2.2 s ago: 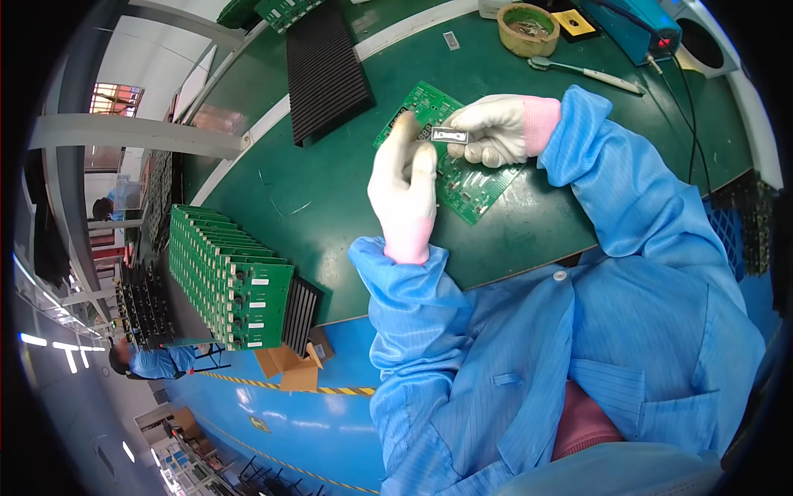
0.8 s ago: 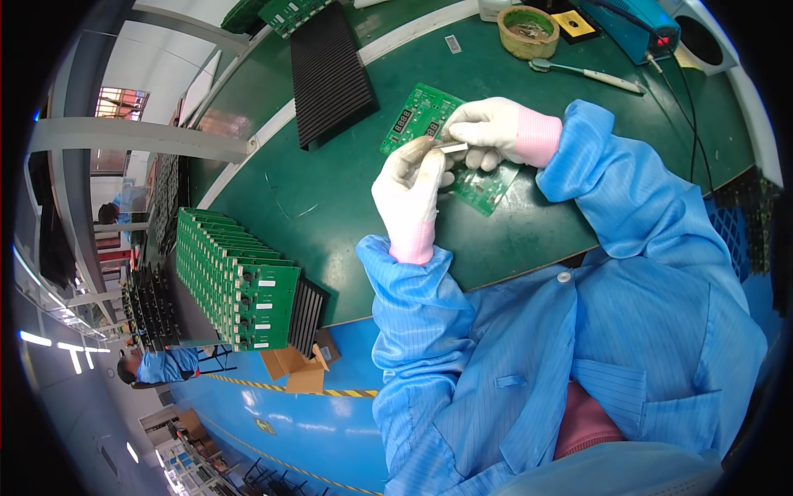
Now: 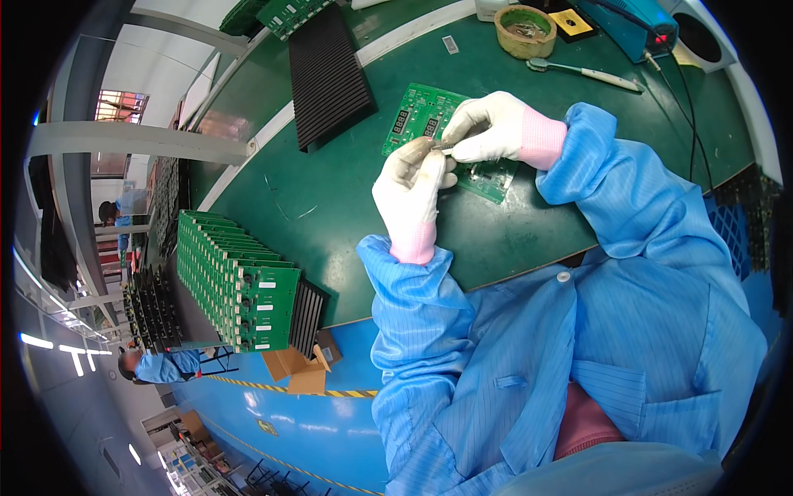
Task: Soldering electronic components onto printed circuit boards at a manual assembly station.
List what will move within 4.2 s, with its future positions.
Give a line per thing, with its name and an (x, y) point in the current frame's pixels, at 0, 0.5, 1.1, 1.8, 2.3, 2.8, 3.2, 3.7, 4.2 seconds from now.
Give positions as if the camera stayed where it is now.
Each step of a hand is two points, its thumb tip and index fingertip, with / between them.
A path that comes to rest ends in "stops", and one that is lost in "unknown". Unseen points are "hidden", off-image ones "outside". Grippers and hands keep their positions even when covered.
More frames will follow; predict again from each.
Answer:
green printed circuit board: (451, 144) (451, 144) (451, 144) (451, 144) (451, 144) (460, 139) (454, 158) (445, 161) (471, 142)
four-digit LED display module: (446, 149) (445, 149) (446, 148) (445, 148) (455, 148) (470, 102) (465, 123) (449, 151) (466, 96)
left hand: (435, 158)/(427, 142) (434, 154)/(427, 140) (435, 152)/(428, 139) (435, 152)/(428, 138) (438, 158)/(429, 135) (382, 167)/(375, 155) (391, 163)/(388, 145) (384, 162)/(376, 151) (423, 157)/(436, 133)
right hand: (458, 159)/(445, 144) (457, 158)/(444, 144) (456, 158)/(448, 144) (454, 153)/(447, 142) (467, 137)/(457, 150) (484, 107)/(475, 92) (480, 129)/(470, 117) (467, 153)/(453, 140) (482, 102)/(473, 92)

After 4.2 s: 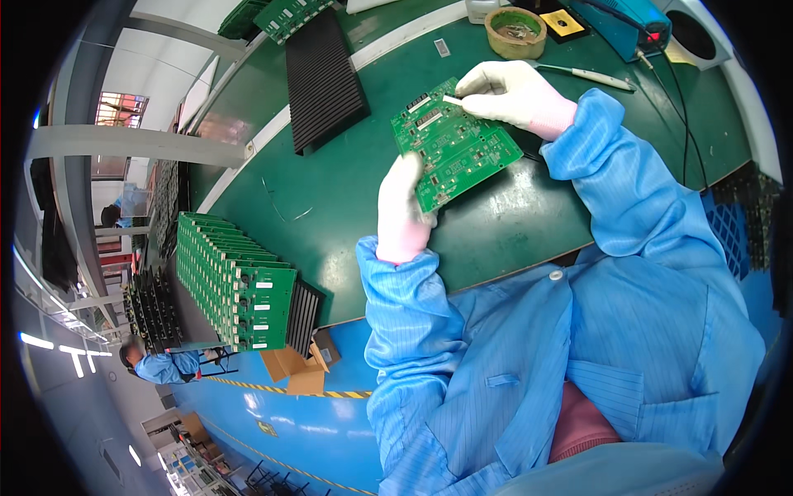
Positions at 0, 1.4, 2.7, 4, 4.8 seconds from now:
green printed circuit board: (455, 144) (455, 146) (423, 114) (389, 138) (402, 140)
four-digit LED display module: (456, 99) (445, 144) (448, 153) (388, 142) (402, 142)
four-digit LED display module: (441, 47) (441, 47) hidden hidden (455, 107)
left hand: (413, 159)/(427, 135) (425, 163)/(433, 136) (434, 171)/(427, 156) (377, 168)/(378, 153) (389, 165)/(390, 151)
right hand: (472, 105)/(463, 94) (463, 144)/(453, 137) (456, 150)/(450, 107) (437, 55)/(439, 38) (471, 102)/(456, 98)

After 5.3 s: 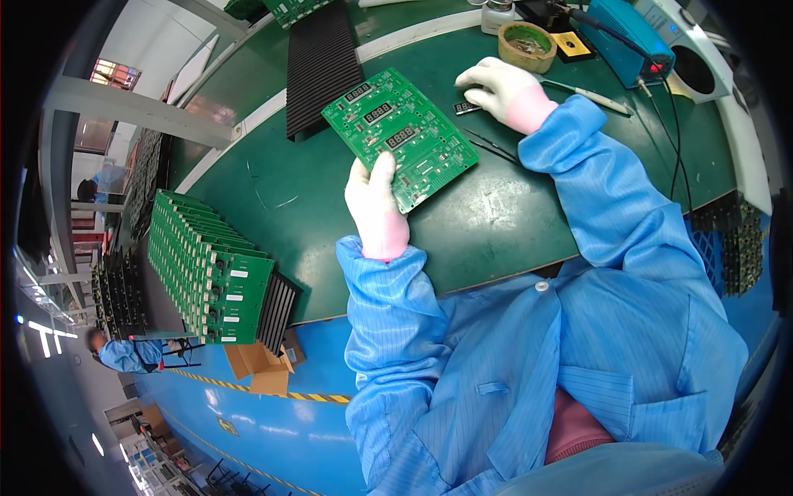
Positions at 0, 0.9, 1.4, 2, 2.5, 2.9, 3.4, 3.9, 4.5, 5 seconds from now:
green printed circuit board: (402, 139) (406, 146) (408, 152) (410, 153) (420, 149) stops
four-digit LED display module: (402, 138) (407, 140) (410, 144) (410, 145) (420, 143) stops
four-digit LED display module: (467, 107) (425, 160) (428, 170) (428, 168) (433, 149) (431, 148) (430, 150) stops
right hand: (476, 97)/(469, 88) (449, 158)/(435, 153) (450, 168)/(438, 163) (452, 164)/(437, 157) (450, 144)/(438, 142) (448, 143)/(437, 134) (447, 150)/(436, 139) (443, 155)/(435, 143) (440, 153)/(428, 139) (438, 158)/(427, 141)

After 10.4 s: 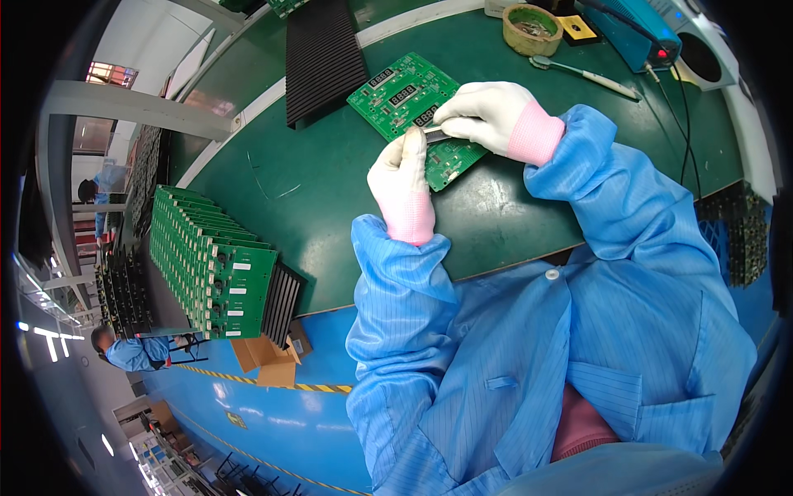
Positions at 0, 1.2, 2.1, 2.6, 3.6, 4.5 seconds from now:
left hand: (415, 138)/(423, 135) (403, 139)/(386, 116) unknown
right hand: (455, 128)/(447, 114) (465, 133)/(455, 127) (462, 130)/(451, 130) (464, 133)/(451, 131) (467, 129)/(451, 126) (458, 123)/(446, 119)

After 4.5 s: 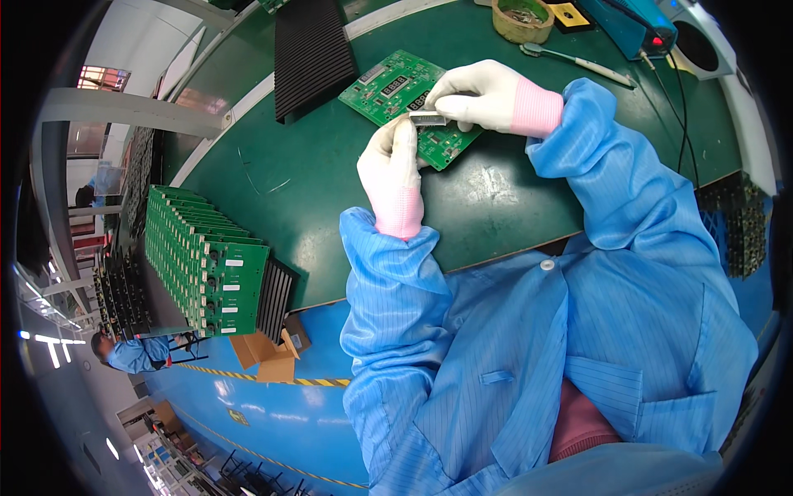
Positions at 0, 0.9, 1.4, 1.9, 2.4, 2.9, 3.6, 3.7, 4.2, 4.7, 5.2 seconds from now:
four-digit LED display module: (428, 119) (426, 120) (425, 121) (426, 121) (427, 123) (427, 124) (442, 127) (444, 130) (449, 131) hidden hidden
right hand: (447, 112)/(435, 109) (445, 119)/(443, 110) (445, 120)/(445, 113) (444, 120)/(444, 112) (444, 121)/(436, 108) (448, 123)/(439, 109) (462, 114)/(453, 109) (463, 119)/(453, 112) (462, 123)/(449, 113) (426, 124)/(427, 118) (405, 131)/(402, 124)

